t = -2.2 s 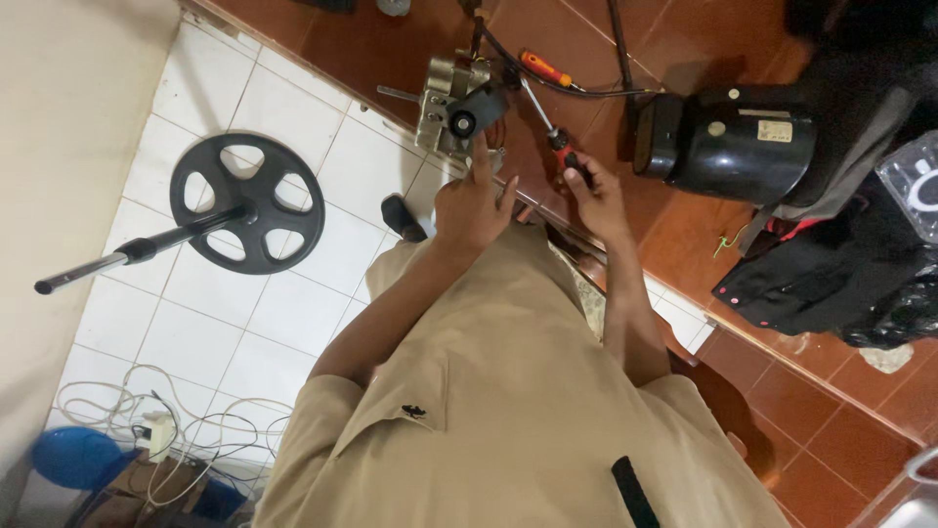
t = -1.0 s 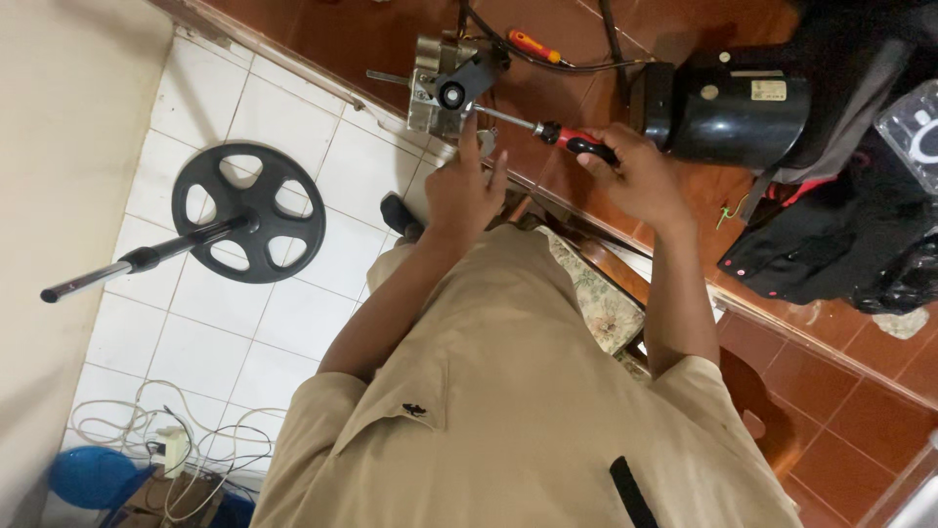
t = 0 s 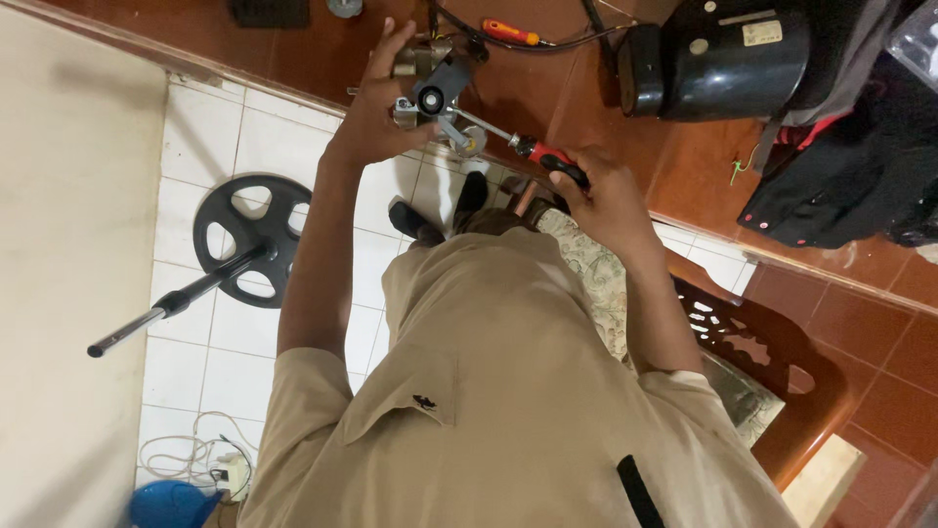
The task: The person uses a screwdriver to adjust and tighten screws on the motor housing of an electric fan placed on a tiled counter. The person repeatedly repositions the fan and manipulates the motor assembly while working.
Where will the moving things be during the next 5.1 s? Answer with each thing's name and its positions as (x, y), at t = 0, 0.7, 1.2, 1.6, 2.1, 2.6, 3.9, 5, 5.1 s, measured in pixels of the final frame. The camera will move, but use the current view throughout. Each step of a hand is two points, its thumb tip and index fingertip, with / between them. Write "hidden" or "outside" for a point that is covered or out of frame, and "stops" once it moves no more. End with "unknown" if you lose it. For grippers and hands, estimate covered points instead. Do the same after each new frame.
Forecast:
red and black screwdriver: (536, 153) (542, 158) (543, 155) (532, 130) (472, 112) (400, 77) (357, 51) (368, 30) (365, 34)
metal fan motor assembly with black bracket: (431, 88) (443, 89) (451, 86) (454, 81) (454, 68) (411, 55) (384, 56) (390, 47) (388, 47)
left hand: (436, 133)/(436, 99) (458, 138)/(447, 108) (462, 136)/(451, 105) (464, 130)/(454, 102) (464, 107)/(457, 67) (437, 96)/(423, 57) (411, 93)/(397, 63) (416, 86)/(401, 55) (417, 85)/(404, 61)
right hand: (555, 175)/(558, 153) (556, 182)/(561, 162) (556, 179)/(564, 158) (550, 164)/(563, 133) (461, 133)/(495, 110) (388, 92)/(419, 60) (355, 56)/outside (351, 41)/outside (352, 41)/outside

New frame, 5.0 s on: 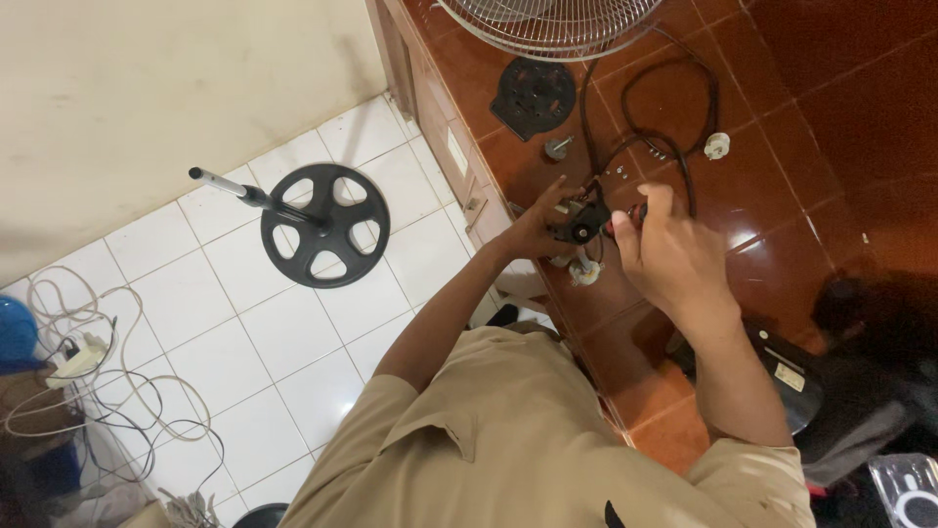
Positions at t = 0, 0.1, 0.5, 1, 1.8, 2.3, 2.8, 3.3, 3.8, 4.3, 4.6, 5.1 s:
red and black screwdriver: (630, 219) (628, 219) (636, 213) (653, 233) (677, 223) (658, 231) (653, 233) (663, 234) (685, 242) (673, 249) (688, 229) (667, 241)
metal fan motor assembly with black bracket: (580, 223) (579, 222) (578, 227) (589, 233) (592, 226) (592, 225) (592, 226) (593, 230) (603, 232) (600, 233) stops
left hand: (574, 254)/(581, 232) (576, 254)/(580, 236) (575, 256)/(581, 236) (584, 263)/(587, 243) (586, 255)/(594, 233) (587, 255)/(590, 237) (586, 255)/(591, 240) (591, 258)/(590, 242) (594, 260)/(598, 246) (595, 261)/(599, 246) (593, 263)/(597, 246) (579, 255)/(596, 245)
right hand: (620, 216)/(650, 197) (622, 217)/(650, 197) (633, 210)/(661, 197) (629, 230)/(669, 223) (651, 225)/(693, 217) (661, 221)/(685, 214) (653, 227)/(672, 218) (642, 232)/(686, 231) (657, 242)/(691, 223) (674, 251)/(705, 239) (664, 232)/(705, 224) (655, 242)/(686, 224)

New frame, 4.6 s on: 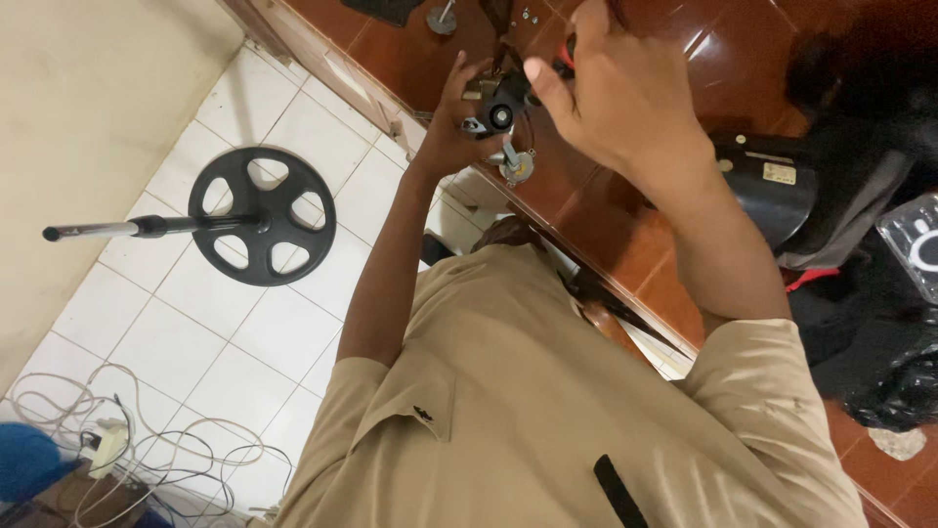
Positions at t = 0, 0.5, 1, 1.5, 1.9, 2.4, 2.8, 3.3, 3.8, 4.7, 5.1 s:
red and black screwdriver: (564, 59) (543, 86) (540, 94) (546, 81) (552, 81) (543, 88) (555, 80) (568, 78) (554, 68) (550, 98) (566, 90)
left hand: (506, 141)/(502, 119) (490, 138)/(502, 118) (498, 144)/(502, 124) (496, 138)/(502, 113) (492, 135)/(501, 116) (488, 134)/(500, 117) (489, 135)/(504, 116) (496, 149)/(503, 126) (514, 142)/(498, 111) (512, 141)/(503, 105) (502, 145)/(498, 99)
right hand: (538, 76)/(582, 43) (528, 95)/(557, 53) (522, 64)/(570, 33) (536, 86)/(568, 48) (526, 85)/(571, 66) (525, 96)/(559, 64) (532, 90)/(563, 59) (544, 90)/(568, 47) (543, 74)/(576, 48) (537, 104)/(570, 78) (540, 103)/(590, 70)

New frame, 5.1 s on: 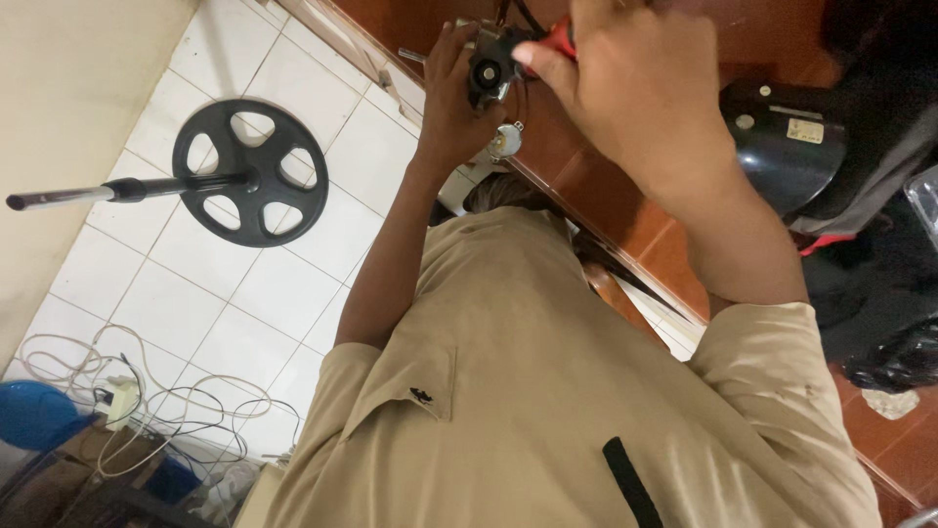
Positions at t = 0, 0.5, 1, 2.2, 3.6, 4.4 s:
red and black screwdriver: (558, 41) (554, 52) (544, 76) (563, 54) (577, 77) (576, 67)
left hand: (493, 101)/(487, 48) (500, 93)/(488, 48) (486, 101)/(486, 55) (518, 81)/(500, 22) (525, 93)/(546, 58) (518, 52)/(529, 47)
right hand: (528, 57)/(587, 15) (527, 77)/(566, 16) (536, 79)/(578, 44) (561, 64)/(588, 24) (591, 72)/(611, 42) (599, 67)/(618, 38)

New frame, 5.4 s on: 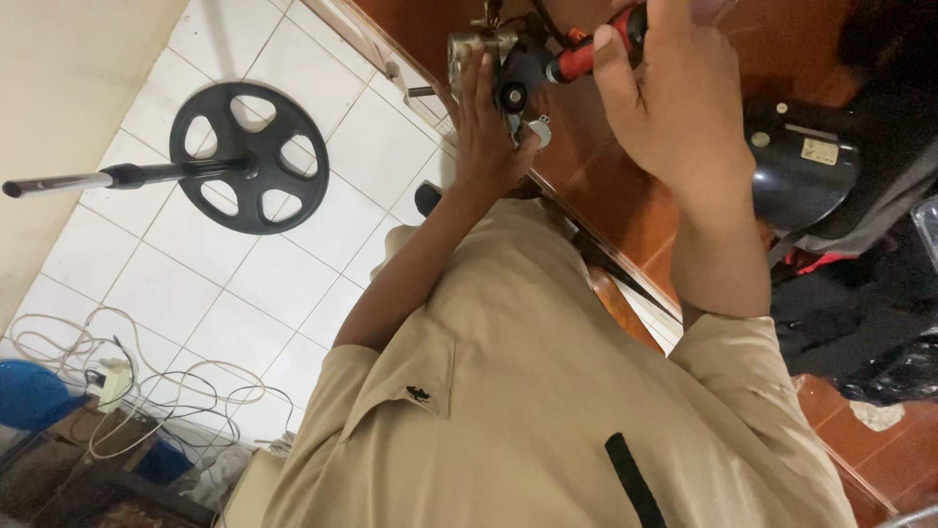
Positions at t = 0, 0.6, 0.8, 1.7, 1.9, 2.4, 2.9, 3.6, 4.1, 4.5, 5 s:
red and black screwdriver: (582, 59) (594, 41) (595, 38) (591, 26) (613, 41) (600, 33) (606, 28) (607, 34) (595, 33) stops
metal fan motor assembly with black bracket: (498, 73) (506, 67) (505, 57) (504, 49) (509, 54) (514, 66) (511, 64) (508, 62) (498, 62) (491, 63) (490, 64)
left hand: (528, 126)/(483, 59) (552, 130)/(489, 61) (532, 124)/(495, 55) (506, 122)/(472, 44) (511, 103)/(477, 43) (522, 115)/(468, 44) (483, 123)/(470, 43) (462, 113)/(476, 29) (463, 129)/(452, 39) (476, 138)/(476, 125) (495, 149)/(493, 138)
right hand: (604, 36)/outside (574, 39)/(610, 20) (584, 26)/(612, 13) (567, 22)/(597, 10) (566, 19)/(570, 18) (556, 10)/(545, 24) (557, 11)/(552, 15) (561, 12)/(553, 26) (551, 10)/(555, 28) (550, 12)/(556, 27) (554, 20)/(561, 27)

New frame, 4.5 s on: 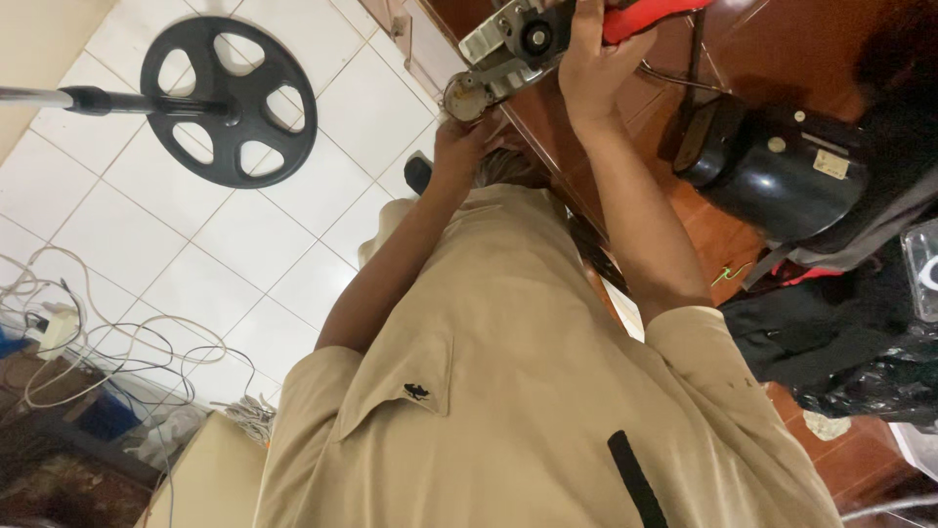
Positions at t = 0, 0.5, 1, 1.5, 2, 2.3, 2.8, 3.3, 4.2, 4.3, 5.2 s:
red and black screwdriver: (630, 19) (627, 19) (636, 18) (638, 17) (631, 27) (640, 35) (664, 44) (651, 56) (608, 74) (601, 67) (590, 63)
left hand: (492, 115)/(491, 103) (509, 130)/(509, 118) (529, 144)/(529, 136) (495, 135)/(447, 93) (522, 120)/(487, 99) (516, 112)/(497, 109) (531, 118)/(507, 117) (532, 121)/(515, 118) (518, 120)/(512, 107) (521, 119)/(514, 100) (500, 110)/(518, 59)
right hand: outside/(595, 8) (594, 0)/(599, 10) (599, 2)/(607, 7) outside/(596, 12) (574, 8)/(579, 10) (582, 20)/(587, 20) (643, 15)/(609, 34) (652, 21)/(608, 49) (567, 72)/(569, 80) (559, 72)/(558, 84) (538, 89)/(545, 66)

